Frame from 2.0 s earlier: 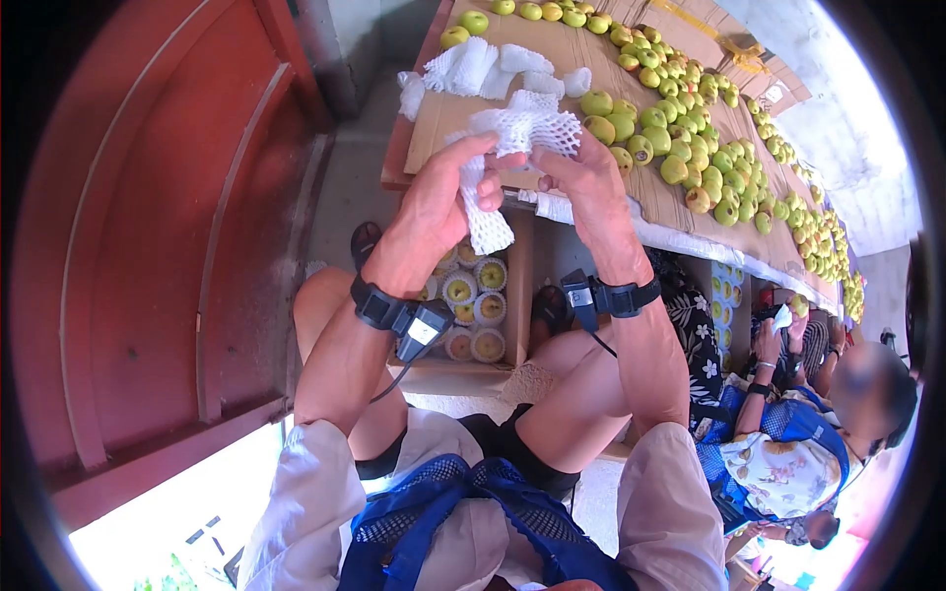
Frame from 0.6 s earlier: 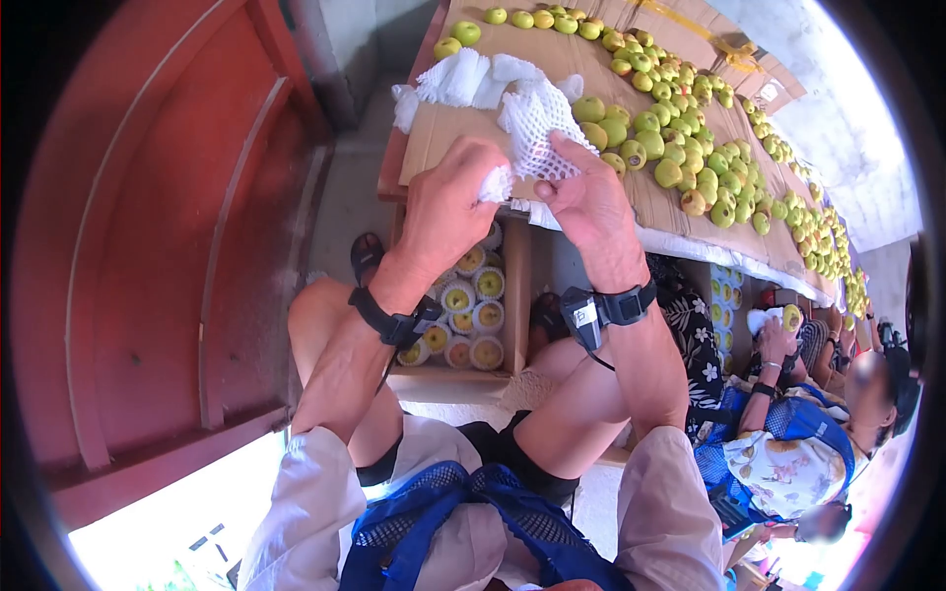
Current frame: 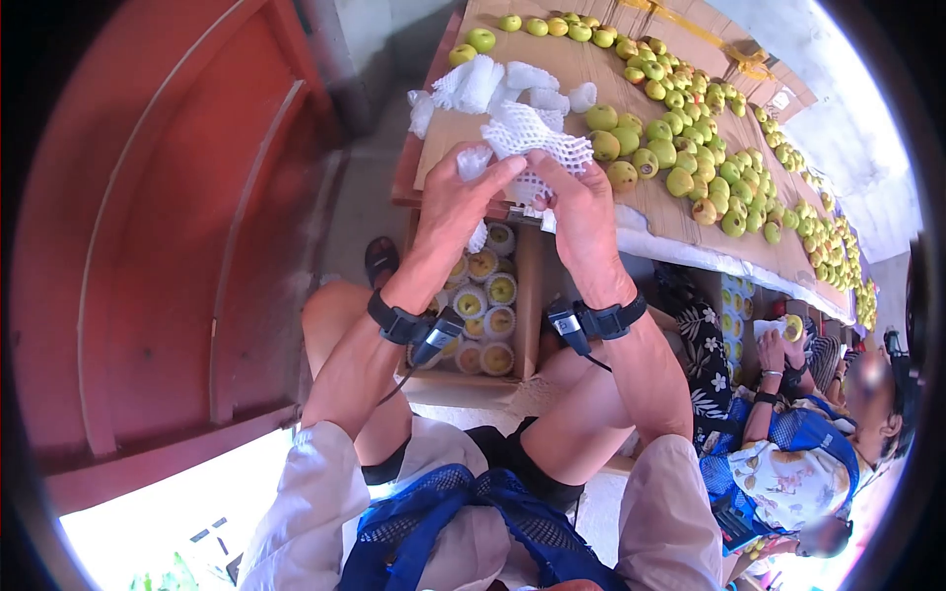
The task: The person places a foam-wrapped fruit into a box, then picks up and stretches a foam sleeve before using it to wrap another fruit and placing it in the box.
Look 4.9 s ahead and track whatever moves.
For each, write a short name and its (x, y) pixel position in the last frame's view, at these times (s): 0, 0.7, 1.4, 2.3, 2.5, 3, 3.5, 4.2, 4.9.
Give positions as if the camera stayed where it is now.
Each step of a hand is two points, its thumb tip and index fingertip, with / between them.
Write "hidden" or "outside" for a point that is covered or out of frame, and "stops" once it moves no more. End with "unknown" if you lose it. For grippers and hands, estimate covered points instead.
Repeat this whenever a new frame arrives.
white foam net sleeve: (532, 145) (495, 164) (503, 173) (516, 161) (508, 164) (506, 163) (467, 147) (507, 156) (492, 186)
white foam net sleeve: (473, 174) (437, 158) (441, 165) (472, 174) (466, 174) (468, 199) (438, 199) (452, 196) (468, 208)
left hand: (514, 162)/(504, 157) (472, 144)/(462, 131) (477, 146)/(456, 116) (503, 166)/(500, 159) (495, 162)/(493, 155) (493, 159)/(497, 154) (446, 135)/(449, 133) (459, 134)/(472, 138) (457, 129)/(489, 145)
right hand: (540, 157)/(537, 148) (544, 178)/(538, 169) (527, 164)/(526, 147) (519, 186)/(532, 162) (511, 196)/(522, 162) (517, 198)/(519, 161) (524, 211)/(509, 177) (528, 170)/(510, 163) (508, 191)/(483, 188)

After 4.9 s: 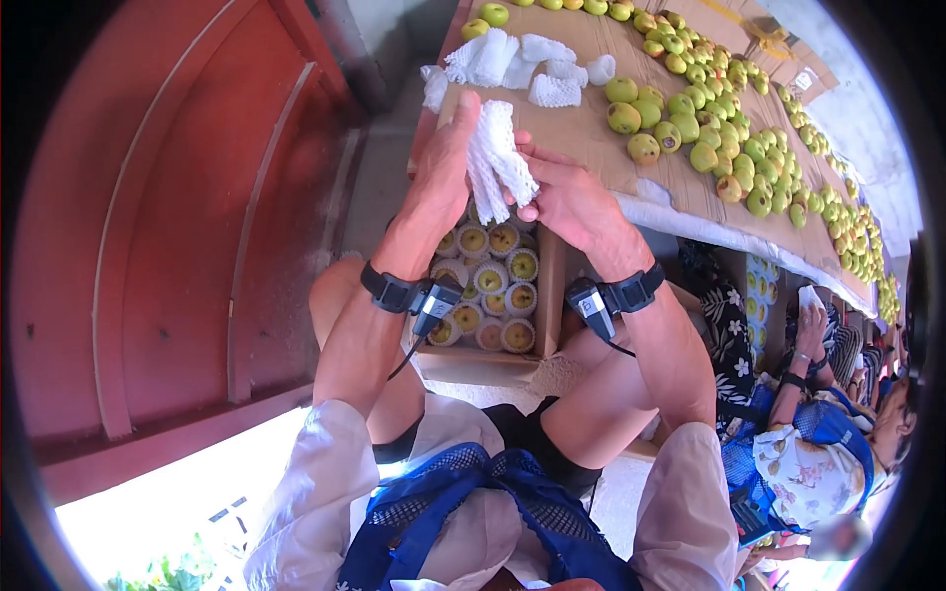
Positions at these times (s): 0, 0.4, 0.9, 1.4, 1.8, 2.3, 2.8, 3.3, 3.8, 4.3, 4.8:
white foam net sleeve: (507, 154) (496, 168) (489, 152) (481, 166) (487, 168) (487, 171) (490, 180) (528, 258) (559, 313) (549, 338) (527, 399)
left hand: (467, 96)/(503, 113) (499, 115)/(498, 110) (492, 116)/(495, 107) (480, 107)/(476, 107) (486, 109)/(474, 115) (493, 113)/(481, 120) (447, 99)/(482, 117) (545, 230)/(572, 255) (580, 360)/(576, 345) (514, 316)/(541, 284) (561, 339)/(560, 323)
right hand: (523, 159)/(497, 156) (519, 160)/(502, 157) (492, 198)/(509, 148) (486, 209)/(490, 161) (471, 204)/(497, 152) (480, 201)/(489, 177) (535, 185)/(525, 174) (565, 224)/(560, 216) (583, 267)/(576, 258) (544, 370)/(548, 365) (517, 430)/(496, 445)

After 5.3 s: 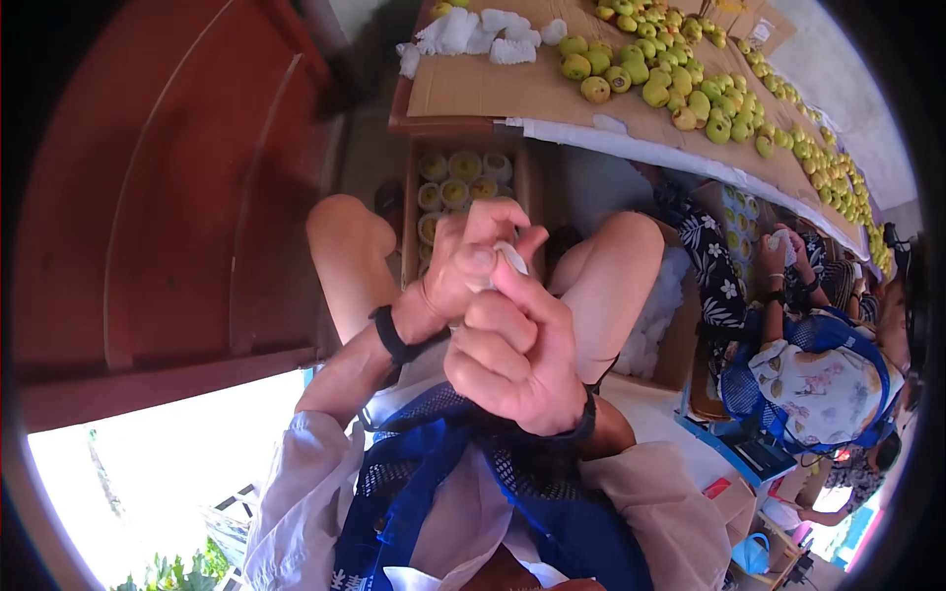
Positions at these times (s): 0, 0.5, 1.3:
white foam net sleeve: (510, 259) (490, 331) (456, 56)
left hand: (539, 240)/(518, 217) (465, 331)/(470, 311) (461, 78)/(452, 85)
right hand: (501, 253)/(481, 251) (489, 356)/(494, 345) (493, 61)/(493, 41)

